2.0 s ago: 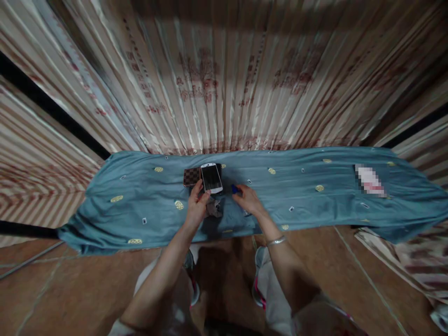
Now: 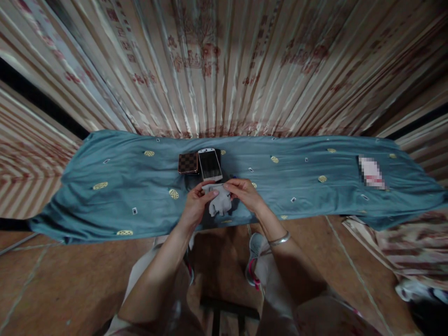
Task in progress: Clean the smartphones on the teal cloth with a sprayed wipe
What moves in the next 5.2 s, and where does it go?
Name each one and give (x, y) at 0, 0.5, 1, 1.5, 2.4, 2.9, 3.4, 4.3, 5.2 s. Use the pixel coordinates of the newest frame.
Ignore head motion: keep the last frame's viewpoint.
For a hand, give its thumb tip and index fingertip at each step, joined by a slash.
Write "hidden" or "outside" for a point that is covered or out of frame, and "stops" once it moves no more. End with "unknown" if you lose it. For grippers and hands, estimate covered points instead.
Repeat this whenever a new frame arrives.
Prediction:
white cleaning wipe: (219, 199) (223, 195) (223, 188) (220, 187) (220, 192) (210, 196) (209, 198) (219, 190) (222, 200)
left hand: (220, 191)/(215, 182) (217, 189)/(219, 184) (206, 183)/(205, 182) (203, 180)/(204, 180) (203, 182)/(204, 180) (198, 185)/(200, 184) (198, 185)/(199, 183) (199, 188)/(202, 185) (204, 195)/(202, 187)
right hand: (222, 186)/(222, 189) (222, 188)/(217, 182) (240, 177)/(239, 182) (232, 191)/(231, 183) (238, 179)/(235, 179) (231, 183)/(229, 187) (222, 189)/(223, 187) (242, 179)/(237, 175) (243, 185)/(242, 184)

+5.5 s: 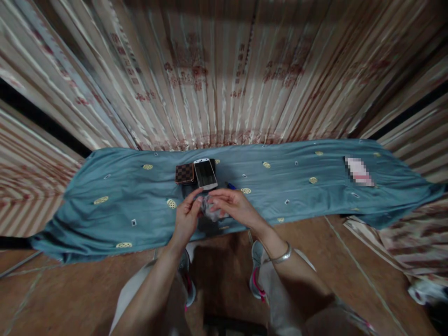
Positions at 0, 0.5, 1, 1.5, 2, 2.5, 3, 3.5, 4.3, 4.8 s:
white cleaning wipe: (211, 206) (206, 207) (212, 209) (214, 206) (210, 205) (210, 204) (213, 193) (214, 189) (221, 204) (221, 201)
clear spray bottle with blue cap: (234, 190) (234, 190) (240, 194) (233, 203) (224, 216) (225, 215) (228, 206) (233, 203) (261, 186) (265, 191)
left hand: (205, 197)/(204, 190) (201, 199)/(199, 190) (207, 200)/(208, 198) (212, 202)/(204, 190) (213, 207)/(202, 189) (215, 207)/(203, 188) (219, 202)/(208, 182) (222, 197)/(210, 179) (220, 205)/(210, 188) (209, 197)/(203, 186)
right hand: (214, 201)/(210, 197) (235, 187)/(237, 181) (238, 183)/(236, 188) (232, 192)/(221, 186) (219, 211)/(212, 200) (218, 209)/(214, 199) (222, 206)/(216, 192) (224, 202)/(218, 186) (254, 187)/(255, 174) (223, 192)/(222, 194)

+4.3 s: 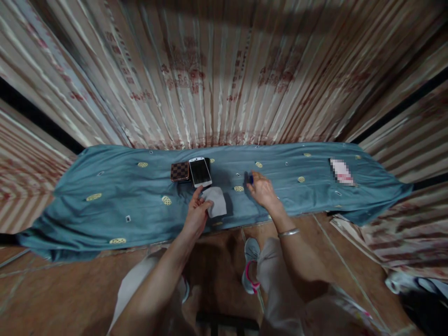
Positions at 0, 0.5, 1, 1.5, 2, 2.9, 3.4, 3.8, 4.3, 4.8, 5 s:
white smartphone: (200, 172) (200, 172) (198, 172) (202, 180) (201, 192) (214, 198) (208, 197) (201, 188) (213, 201) (217, 199) (215, 197)
white cleaning wipe: (215, 201) (215, 198) (213, 184) (216, 191) (216, 201) (213, 178) (206, 183) (196, 204) (211, 181) (222, 177) (225, 180)
left hand: (214, 201)/(204, 185) (203, 194)/(198, 184) (198, 188)/(192, 179) (195, 192)/(189, 183) (195, 189)/(201, 190) (202, 193)/(217, 190) (199, 193)/(211, 191) (194, 194)/(203, 193) (208, 194)/(218, 194) stops
right hand: (247, 185)/(248, 173) (217, 189)/(216, 191) (212, 177)/(212, 180) (215, 183)/(215, 186) (215, 191)/(214, 194) (219, 182)/(213, 176) (213, 191)/(203, 185) (203, 208)/(192, 205) (215, 192)/(206, 184) (225, 180)/(219, 175) (227, 179)/(222, 176)

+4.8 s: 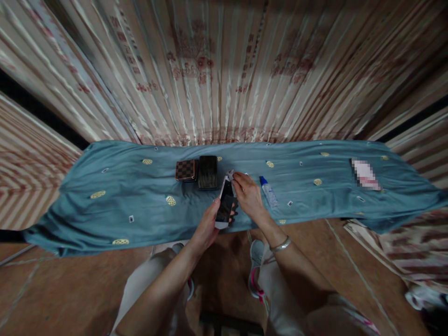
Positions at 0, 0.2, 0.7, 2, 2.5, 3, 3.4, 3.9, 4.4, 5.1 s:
white smartphone: (225, 202) (223, 199) (222, 197) (207, 186) (220, 197) (227, 203) (226, 202) (226, 200) (224, 198) (213, 188)
white cleaning wipe: (230, 177) (234, 181) (234, 181) (200, 210) (211, 192) (226, 175) (230, 175) (235, 174) (237, 181) (227, 191)
left hand: (221, 197)/(230, 198) (217, 196)/(229, 197) (213, 195)/(223, 192) (192, 188)/(211, 182) (201, 191)/(222, 189) (223, 196)/(231, 195) (222, 196)/(228, 193) (221, 196)/(229, 195) (219, 194)/(226, 191) (204, 185)/(215, 182)
right hand: (234, 181)/(228, 175) (236, 180)/(230, 177) (234, 180)/(230, 177) (211, 219)/(200, 211) (220, 202)/(210, 192) (232, 182)/(224, 174) (235, 179)/(229, 175) (239, 177)/(232, 174) (240, 179)/(233, 176) (223, 187)/(220, 191)

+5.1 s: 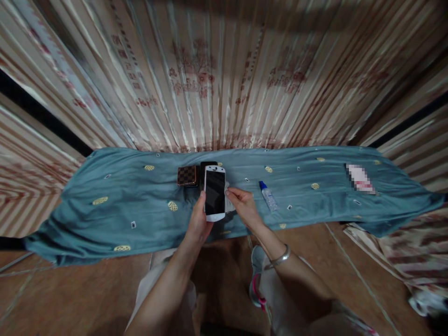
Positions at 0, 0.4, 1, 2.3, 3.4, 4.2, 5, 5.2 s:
white smartphone: (215, 193) (204, 190) (202, 190) (205, 188) (220, 208) (224, 204) (216, 201) (210, 198)
white cleaning wipe: (228, 196) (220, 219) (213, 209) (200, 209) (223, 182) (238, 185) (235, 196) (228, 205)
left hand: (206, 190)/(217, 187) (193, 188)/(204, 187) (193, 189)/(202, 180) (198, 186)/(204, 179) (216, 198)/(221, 192) (220, 200)/(224, 192) (207, 195)/(216, 194) (200, 194)/(209, 191)
right hand: (225, 192)/(221, 196) (216, 210)/(216, 219) (217, 218)/(210, 214) (208, 225)/(196, 214) (224, 199)/(212, 186) (240, 183)/(232, 177) (231, 186)/(228, 185) (224, 193)/(221, 192)

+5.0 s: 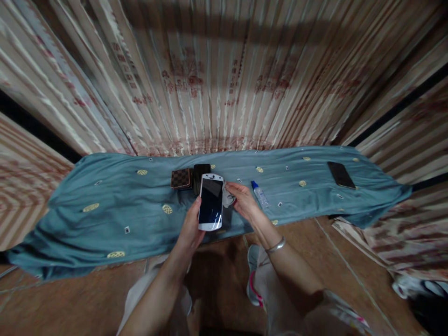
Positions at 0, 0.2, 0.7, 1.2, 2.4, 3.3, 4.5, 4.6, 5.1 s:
white smartphone: (211, 202) (205, 199) (194, 197) (192, 198) (219, 214) (199, 199) (219, 207) (220, 208) (217, 211)
white cleaning wipe: (228, 196) (222, 204) (215, 228) (225, 227) (216, 190) (192, 226) (224, 183) (223, 183) (211, 191)
left hand: (202, 196)/(210, 195) (194, 195)/(204, 192) (182, 194)/(198, 188) (178, 196)/(191, 188) (212, 205)/(221, 204) (190, 198)/(201, 195) (209, 204)/(219, 202) (211, 204)/(221, 203) (211, 203)/(218, 200)
right hand: (224, 186)/(222, 186) (217, 193)/(215, 193) (209, 214)/(205, 214) (221, 220)/(216, 215) (225, 200)/(211, 190) (204, 232)/(188, 232) (231, 191)/(220, 183) (230, 191)/(219, 183) (220, 200)/(207, 193)

